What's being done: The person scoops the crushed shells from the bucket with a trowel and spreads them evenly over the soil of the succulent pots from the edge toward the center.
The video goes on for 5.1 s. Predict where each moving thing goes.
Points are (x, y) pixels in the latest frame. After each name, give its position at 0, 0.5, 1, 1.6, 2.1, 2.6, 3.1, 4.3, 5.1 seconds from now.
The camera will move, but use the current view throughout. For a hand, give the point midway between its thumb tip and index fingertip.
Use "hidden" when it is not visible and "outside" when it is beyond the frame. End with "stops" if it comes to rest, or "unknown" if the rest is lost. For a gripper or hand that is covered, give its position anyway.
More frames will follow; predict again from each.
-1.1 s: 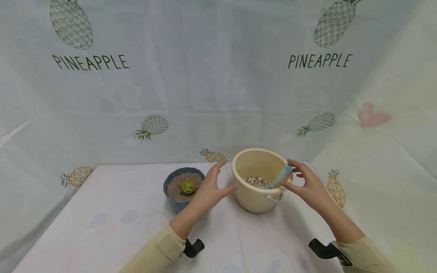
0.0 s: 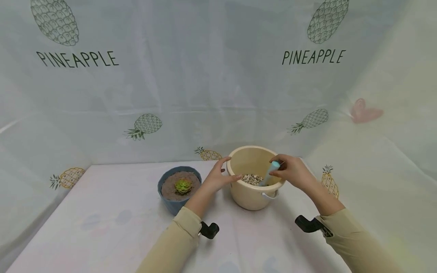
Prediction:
light blue trowel: (267, 177) (265, 176) (263, 176) (262, 174) (263, 173) (263, 172) (263, 171) (262, 160) (227, 159)
left hand: (237, 167) (237, 166) (237, 166) (237, 166) (237, 166) (237, 166) (233, 167) (166, 167) (157, 186)
right hand: (273, 170) (270, 171) (271, 170) (273, 167) (274, 166) (279, 166) (284, 164) (289, 154) (250, 150)

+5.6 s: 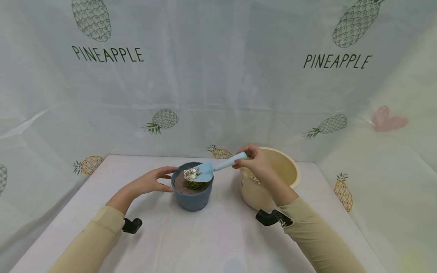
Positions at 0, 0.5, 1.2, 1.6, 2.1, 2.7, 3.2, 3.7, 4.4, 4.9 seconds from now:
light blue trowel: (216, 167) (207, 169) (202, 168) (199, 167) (200, 167) (201, 164) (203, 164) (212, 161) (256, 151) (288, 153)
left hand: (175, 180) (178, 178) (178, 179) (178, 178) (178, 179) (178, 179) (178, 178) (178, 170) (218, 168) (238, 170)
right hand: (237, 158) (225, 160) (215, 159) (210, 158) (210, 156) (210, 153) (210, 153) (223, 151) (273, 142) (308, 146)

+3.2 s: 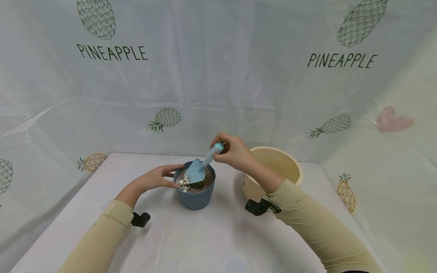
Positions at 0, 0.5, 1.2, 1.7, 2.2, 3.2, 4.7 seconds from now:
light blue trowel: (206, 162) (215, 160) (258, 151) (291, 153) (291, 167) (274, 171) (278, 176)
left hand: (180, 177) (180, 168) (221, 167) (240, 169) (249, 167) stops
right hand: (212, 152) (225, 150) (276, 141) (312, 146) (303, 162) (281, 173) (294, 173)

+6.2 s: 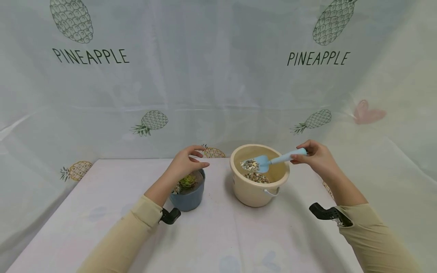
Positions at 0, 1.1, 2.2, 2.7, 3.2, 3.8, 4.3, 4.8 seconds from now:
light blue trowel: (273, 161) (238, 155) (201, 168) (196, 168) (192, 169) stops
left hand: (207, 157) (170, 170) (174, 177) (174, 178) (173, 181) stops
right hand: (298, 152) (260, 146) (218, 157) (211, 158) (205, 158) (201, 159) stops

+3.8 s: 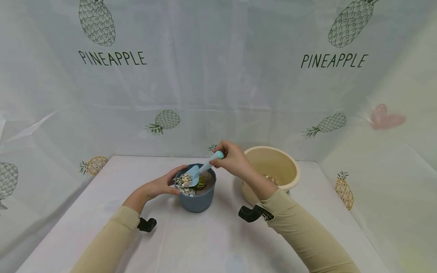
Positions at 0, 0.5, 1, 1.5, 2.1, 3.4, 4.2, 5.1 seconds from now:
light blue trowel: (201, 169) (202, 165) (202, 166) (204, 165) (205, 166) (252, 158) (285, 167) (273, 172)
left hand: (184, 180) (184, 180) (184, 180) (186, 180) (186, 181) (191, 165) (248, 178) (252, 170)
right hand: (212, 158) (212, 156) (212, 157) (213, 158) (213, 159) (269, 153) (303, 163) (283, 170)

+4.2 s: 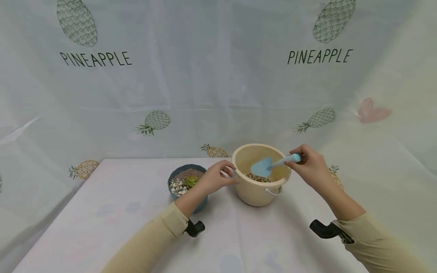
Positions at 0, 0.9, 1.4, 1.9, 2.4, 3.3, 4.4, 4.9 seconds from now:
light blue trowel: (275, 164) (263, 169) (258, 173) (262, 175) (269, 175) (272, 170) (272, 157) (258, 157)
left hand: (238, 176) (243, 168) (243, 167) (243, 167) (243, 167) (232, 163) (178, 165) (176, 179)
right hand: (292, 160) (274, 167) (270, 173) (273, 175) (281, 169) (294, 162) (299, 150) (283, 149)

